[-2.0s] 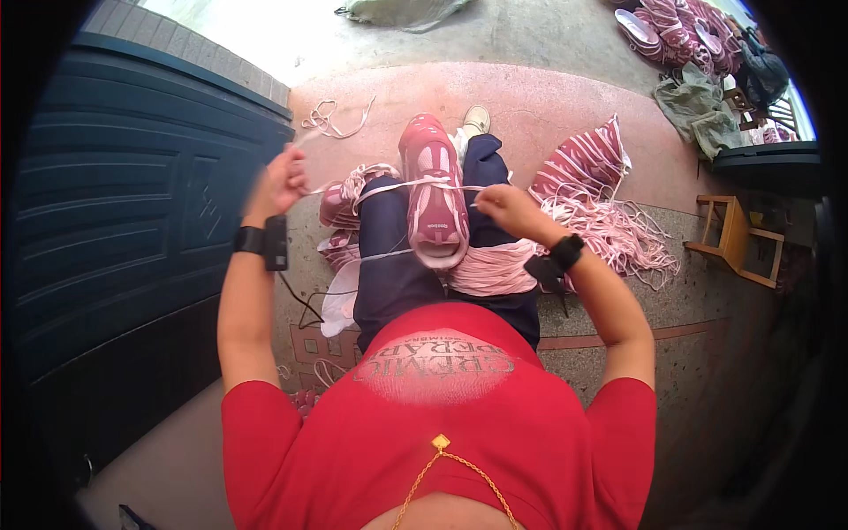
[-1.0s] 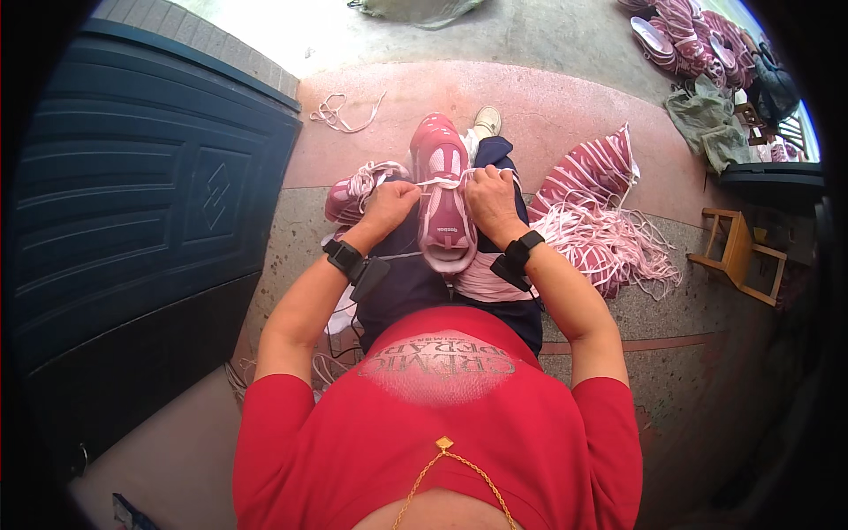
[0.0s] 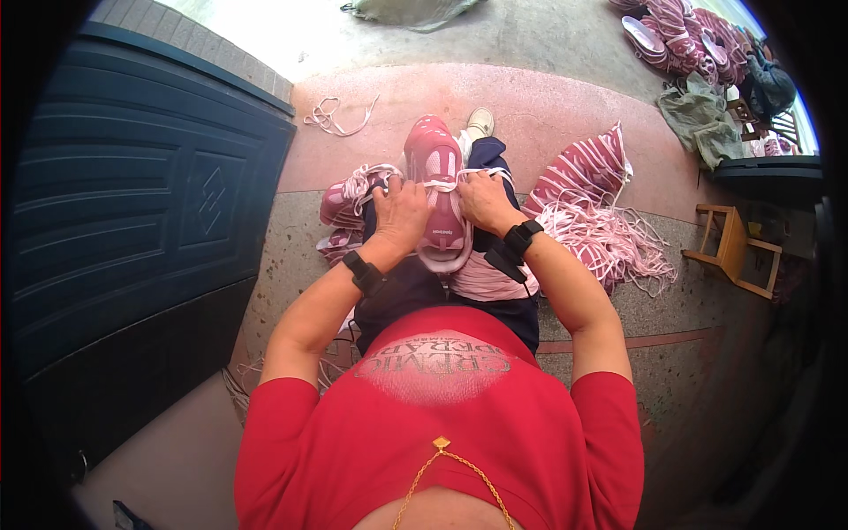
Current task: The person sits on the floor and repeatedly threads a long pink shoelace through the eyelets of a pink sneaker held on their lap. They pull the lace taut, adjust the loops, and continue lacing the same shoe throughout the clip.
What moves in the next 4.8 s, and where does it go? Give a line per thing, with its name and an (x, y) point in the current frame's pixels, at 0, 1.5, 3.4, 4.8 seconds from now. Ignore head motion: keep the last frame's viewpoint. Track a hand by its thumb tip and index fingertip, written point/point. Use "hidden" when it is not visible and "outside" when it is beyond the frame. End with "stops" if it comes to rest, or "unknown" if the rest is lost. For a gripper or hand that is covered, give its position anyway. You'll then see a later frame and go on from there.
long pink shoelace: (441, 185) (463, 197) (439, 203) (439, 185)
left hand: (423, 203)/(418, 193) (439, 186)/(430, 182) (128, 159)/(130, 162) (415, 195)/(411, 196)
right hand: (463, 199)/(463, 191) (782, 142)/(777, 145) (806, 224)/(809, 222) (464, 201)/(471, 198)

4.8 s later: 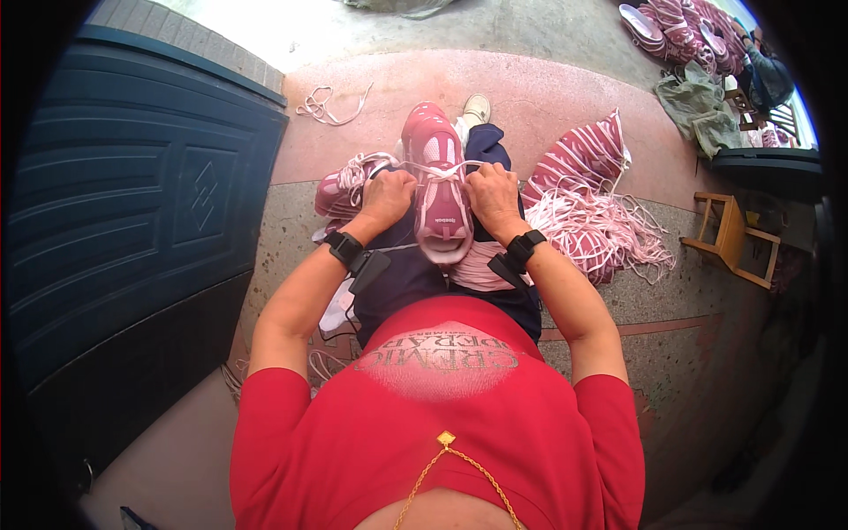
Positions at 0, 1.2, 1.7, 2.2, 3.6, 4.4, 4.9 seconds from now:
long pink shoelace: (439, 172) (454, 171) (450, 173) (460, 181) (449, 176) (444, 173) (447, 185)
left hand: (414, 184)/(409, 184) (445, 177)/(436, 169) (448, 154)/(446, 151) (433, 173)/(434, 170) (432, 174)/(433, 165) (417, 162)/(419, 161) (249, 82)/(244, 102)

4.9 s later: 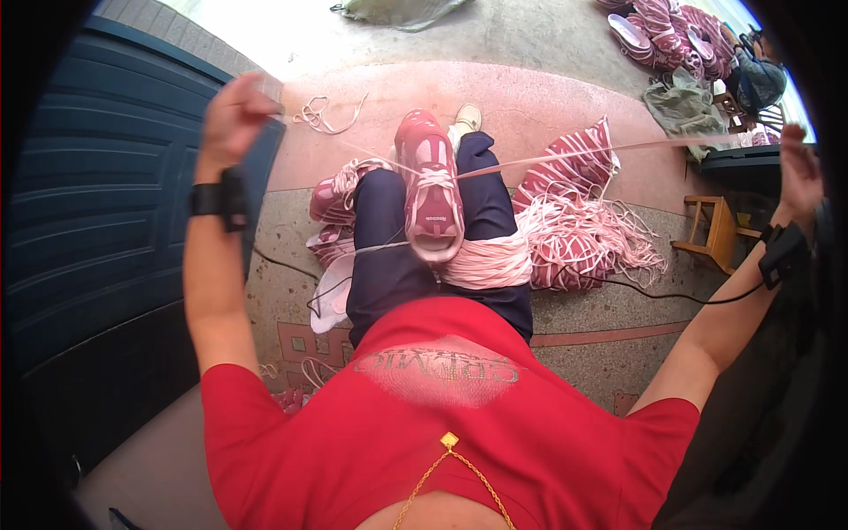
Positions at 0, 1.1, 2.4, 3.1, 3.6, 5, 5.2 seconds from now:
left hand: (250, 84)/(245, 103) (397, 192)/(402, 194) (409, 191)/(402, 195) (404, 194)/(402, 201) (411, 196)/(401, 198) (419, 195)/(411, 195) (419, 193)/(410, 194)
right hand: (800, 164)/(800, 166) (457, 194)/(458, 192) (455, 195)/(460, 193) (454, 193)/(459, 193) (449, 199)/(459, 197) (499, 122)/(496, 127) (469, 160)/(472, 157)

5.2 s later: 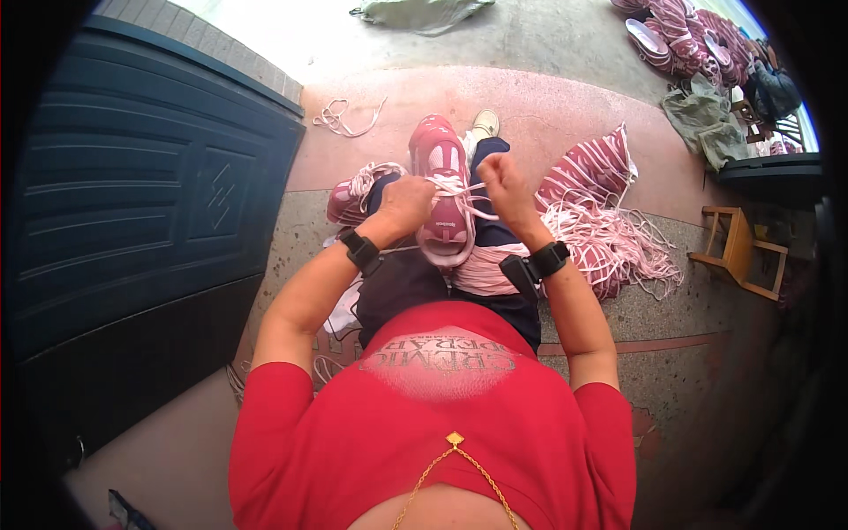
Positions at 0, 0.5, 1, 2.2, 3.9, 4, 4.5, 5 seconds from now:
long pink shoelace: (452, 187) (445, 187) (447, 187) (450, 187) (440, 190) (440, 191) (435, 196) (433, 196)
left hand: (432, 198)/(424, 199) (431, 202)/(428, 204) (438, 206)/(437, 210) (440, 214)/(437, 210) (341, 179)/(338, 176) (324, 177)/(320, 175) (161, 208)/(162, 208) (205, 150)/(204, 146)
right hand: (480, 167)/(484, 164) (458, 208)/(461, 189) (459, 207)/(463, 187) (476, 194)/(470, 193) (476, 189)/(469, 183) (477, 188)/(471, 184) (469, 199)/(470, 194) (457, 203)/(451, 194)

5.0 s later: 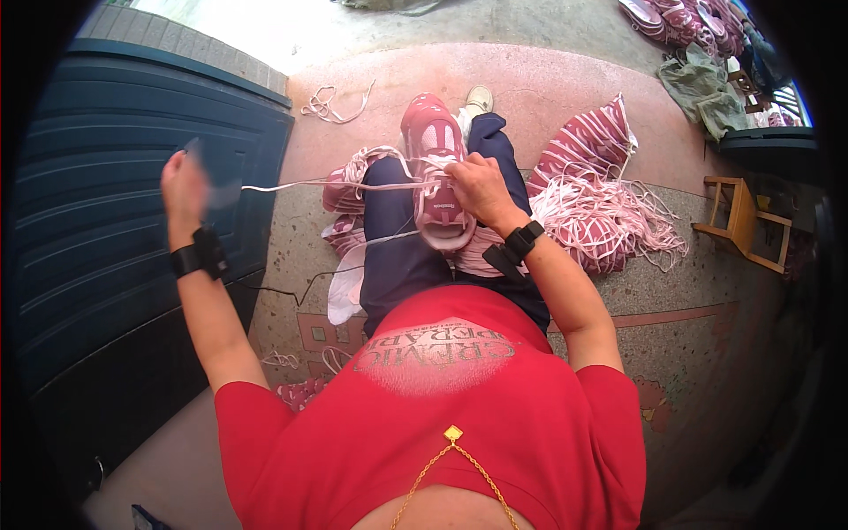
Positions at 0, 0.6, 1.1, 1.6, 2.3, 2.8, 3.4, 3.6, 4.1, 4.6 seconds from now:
long pink shoelace: (429, 178) (451, 174) (449, 166) (434, 168) (438, 171) stops
left hand: (188, 153)/(188, 149) (452, 186)/(445, 179) (450, 184)/(447, 179) (417, 175)/(411, 182) (408, 157)/(404, 156) (440, 169)/(437, 159) (422, 164)/(422, 161) (331, 127)/(333, 134) (299, 142)/(304, 137) (417, 187)/(415, 185)
right hand: (455, 183)/(447, 174) (460, 179)/(467, 170) (457, 176)/(455, 170) (449, 180)/(446, 170) (457, 191)/(464, 188) (456, 202)/(464, 201) (713, 277)/(713, 278) (703, 251)/(699, 254) (536, 199)/(531, 186) (483, 213)/(481, 215)

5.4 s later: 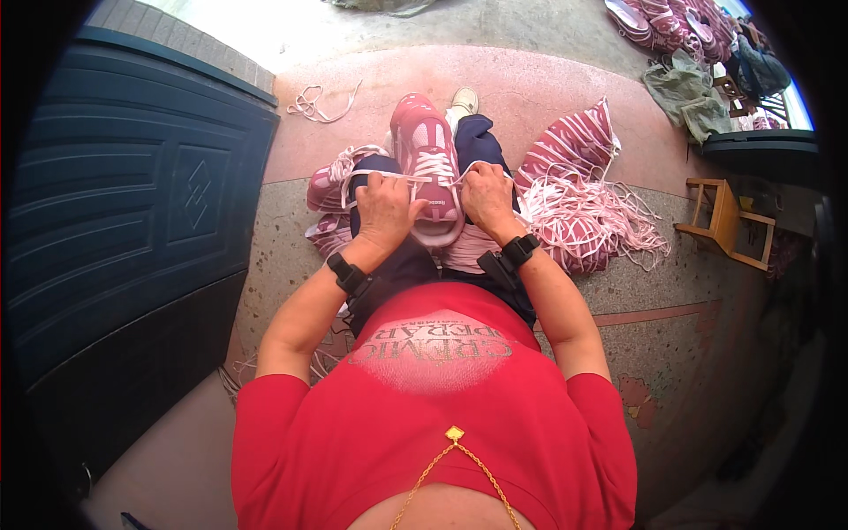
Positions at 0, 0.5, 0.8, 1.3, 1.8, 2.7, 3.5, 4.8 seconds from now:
long pink shoelace: (432, 170) (428, 169) (441, 169) (450, 171) (465, 179) (432, 167) stops
left hand: (421, 201)/(406, 186) (405, 199)/(400, 195) (430, 158)/(428, 153) (474, 163)/(471, 138) (475, 162)/(478, 136) (399, 159)/(399, 141) (409, 104)/(418, 118) (399, 187)/(395, 189)
right hand: (467, 184)/(467, 182) (452, 193)/(461, 190) (466, 187)/(466, 184) (459, 195)/(456, 184) (726, 135)/(722, 117) (417, 196)/(421, 190) (716, 48)/(696, 27) (459, 189)/(467, 186)

